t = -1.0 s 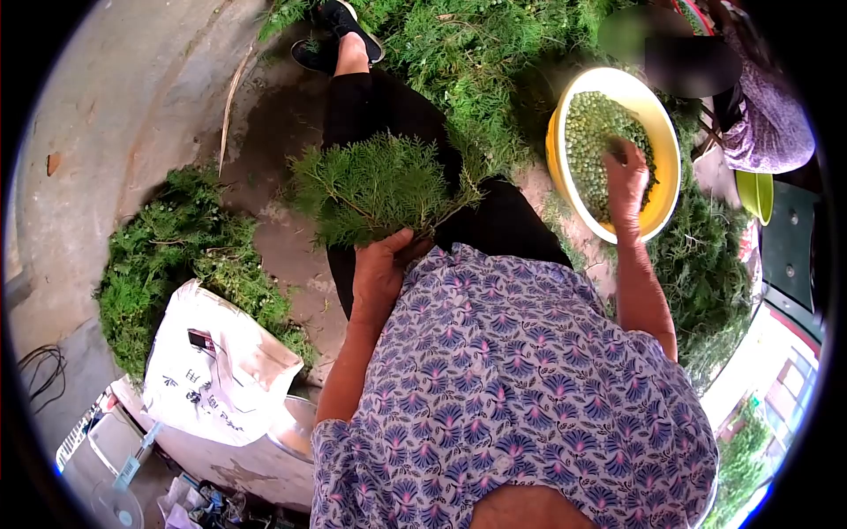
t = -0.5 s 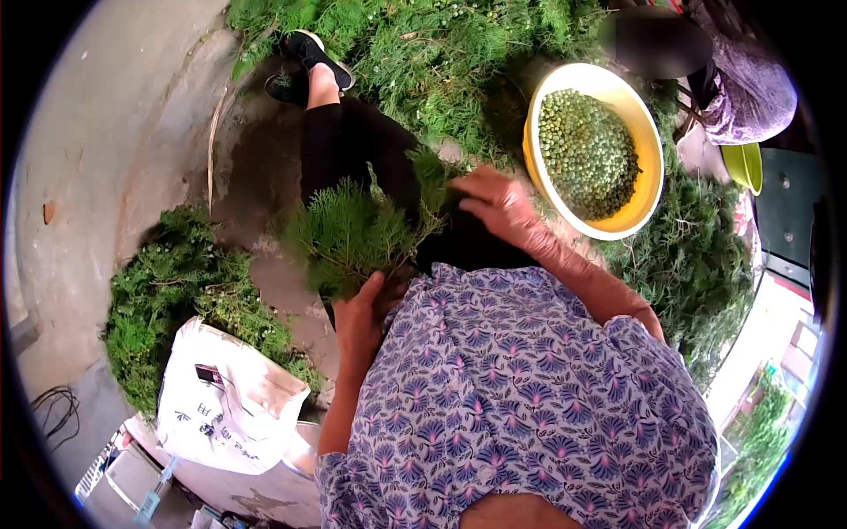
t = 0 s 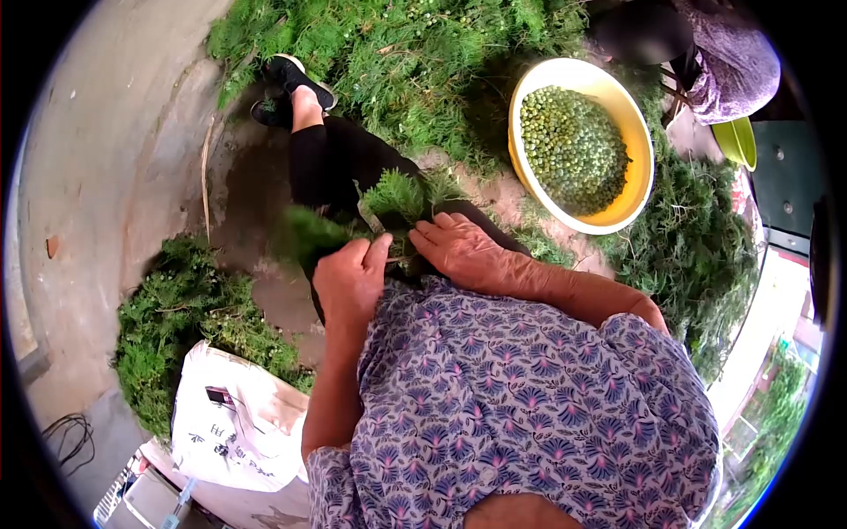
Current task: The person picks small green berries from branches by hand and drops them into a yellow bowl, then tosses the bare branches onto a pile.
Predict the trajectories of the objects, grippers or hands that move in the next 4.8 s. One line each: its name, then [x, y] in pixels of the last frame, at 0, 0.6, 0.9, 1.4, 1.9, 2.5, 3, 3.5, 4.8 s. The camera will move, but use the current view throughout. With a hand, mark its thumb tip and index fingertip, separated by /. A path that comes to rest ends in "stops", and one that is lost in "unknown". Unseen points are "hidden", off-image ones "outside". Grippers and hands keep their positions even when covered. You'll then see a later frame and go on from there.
green cypress branch: [357, 227] [336, 233] [342, 237] [346, 240] [347, 240] [349, 241] [351, 240] [342, 245] [261, 156]
left hand: [384, 243]/[367, 266] [449, 201]/[419, 200] [435, 193]/[418, 200] [446, 203]/[443, 217] [443, 213]/[439, 230] [447, 217]/[444, 226] [453, 221]/[451, 211] [460, 224]/[454, 212] [209, 227]/[216, 203]
right hand: [439, 256]/[419, 234] [414, 270]/[401, 263] [464, 217]/[459, 206] [445, 196]/[451, 179] [485, 171]/[479, 165] [457, 207]/[459, 207] [467, 214]/[458, 195] [500, 167]/[492, 169] [417, 188]/[410, 172]

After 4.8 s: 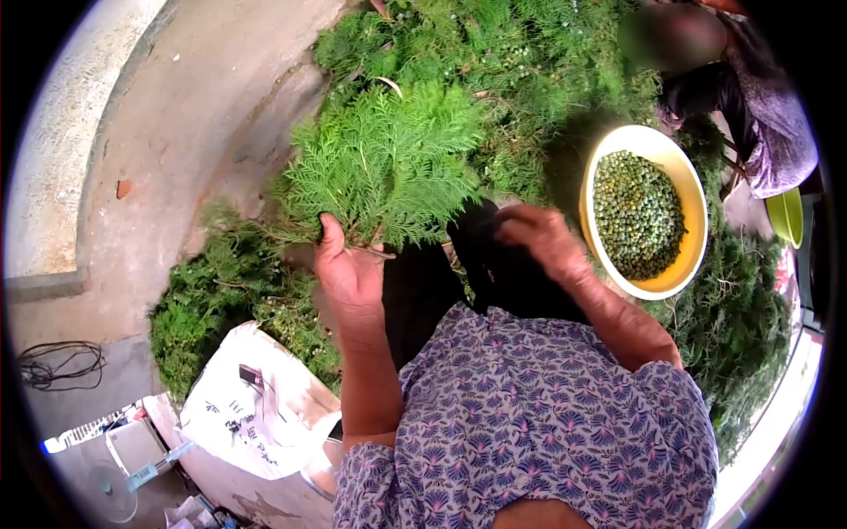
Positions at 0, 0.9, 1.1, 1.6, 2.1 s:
green cypress branch: [381, 169] [505, 203] [535, 199] [531, 195] [734, 354]
left hand: [322, 218]/[329, 199] [435, 214]/[478, 205] [450, 215]/[486, 210] [444, 243]/[458, 237] [424, 250]/[437, 243]
right hand: [507, 228]/[501, 213] [545, 220]/[539, 198] [569, 214]/[574, 205] [587, 207]/[582, 208] [718, 358]/[718, 355]

